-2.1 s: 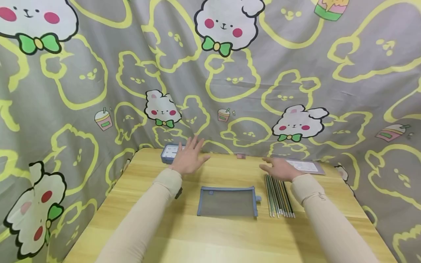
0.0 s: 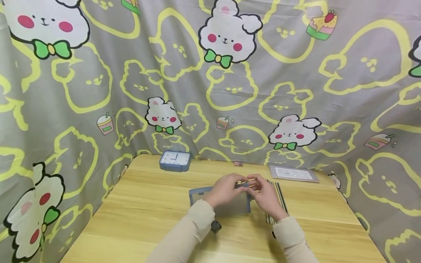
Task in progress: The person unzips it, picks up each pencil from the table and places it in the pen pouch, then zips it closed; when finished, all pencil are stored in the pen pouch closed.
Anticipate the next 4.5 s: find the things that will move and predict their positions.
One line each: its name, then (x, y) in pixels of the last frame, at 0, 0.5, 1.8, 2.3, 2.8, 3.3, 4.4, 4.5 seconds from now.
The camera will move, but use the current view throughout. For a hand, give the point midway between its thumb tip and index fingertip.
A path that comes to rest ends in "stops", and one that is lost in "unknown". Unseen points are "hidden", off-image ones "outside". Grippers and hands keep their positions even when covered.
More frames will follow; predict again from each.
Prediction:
blue mesh zipper pen pouch: (220, 201) (221, 197) (229, 198) (230, 198) (232, 199) (237, 202) (237, 213) (236, 214)
left hand: (249, 186) (249, 185) (199, 188) (198, 192) (200, 195) (227, 197) (221, 205) (221, 204)
right hand: (246, 184) (249, 183) (257, 189) (258, 191) (261, 196) (257, 200) (238, 202) (233, 202)

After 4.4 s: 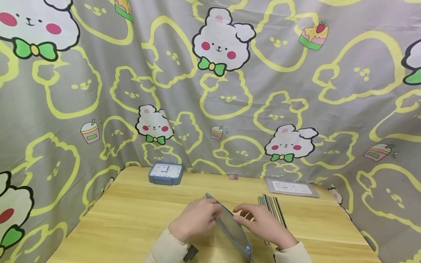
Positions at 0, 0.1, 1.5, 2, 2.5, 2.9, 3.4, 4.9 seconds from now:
left hand: (214, 221) (214, 220) (213, 221) (211, 217) (212, 216) (204, 214) (215, 221) (215, 220)
right hand: (233, 218) (228, 217) (239, 218) (237, 219) (233, 221) (242, 219) (247, 217) (247, 216)

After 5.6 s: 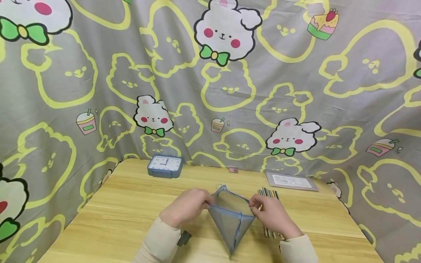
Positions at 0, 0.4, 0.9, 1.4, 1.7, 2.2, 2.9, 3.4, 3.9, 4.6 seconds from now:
light blue pencil: hidden hidden hidden hidden hidden hidden hidden hidden (273, 195) (241, 197)
black pencil: hidden hidden hidden hidden hidden (281, 197) (285, 206) stops
right hand: (251, 210) (248, 212) (246, 208) (268, 203) (272, 206) (283, 203) (282, 211) (282, 214) (275, 201) (241, 198)

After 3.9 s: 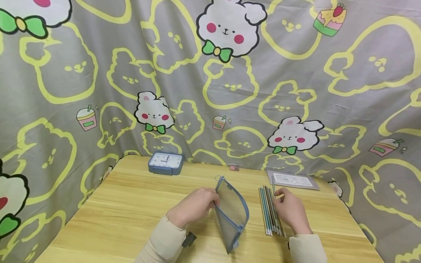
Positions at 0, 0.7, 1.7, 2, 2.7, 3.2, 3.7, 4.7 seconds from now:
light blue pencil: (274, 194) (242, 195) (235, 206) (239, 210) (235, 210) (227, 212) hidden hidden
right hand: (277, 200) (242, 197) (234, 208) (237, 210) (234, 213) (232, 213) (234, 210) (298, 207)

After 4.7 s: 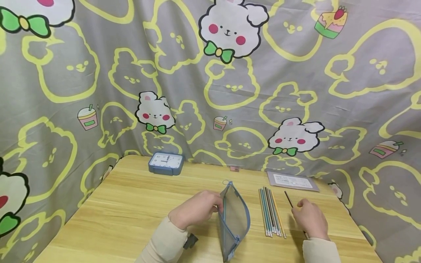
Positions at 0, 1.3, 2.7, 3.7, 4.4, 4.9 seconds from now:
black pencil: (295, 213) (282, 211) (234, 217) (231, 213) hidden hidden
right hand: (299, 208) (282, 211) (235, 218) (232, 216) (251, 204) (274, 208)

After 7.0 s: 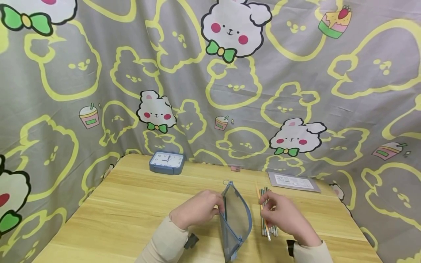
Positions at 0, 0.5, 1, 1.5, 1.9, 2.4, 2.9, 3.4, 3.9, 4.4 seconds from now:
yellow pencil: (262, 210) (250, 220) (240, 218) (236, 215) (234, 213) hidden hidden hidden hidden hidden
right hand: (262, 212) (249, 221) (242, 220) (237, 217) (236, 219) (238, 216) (263, 207) (271, 213) (267, 215) (268, 217)

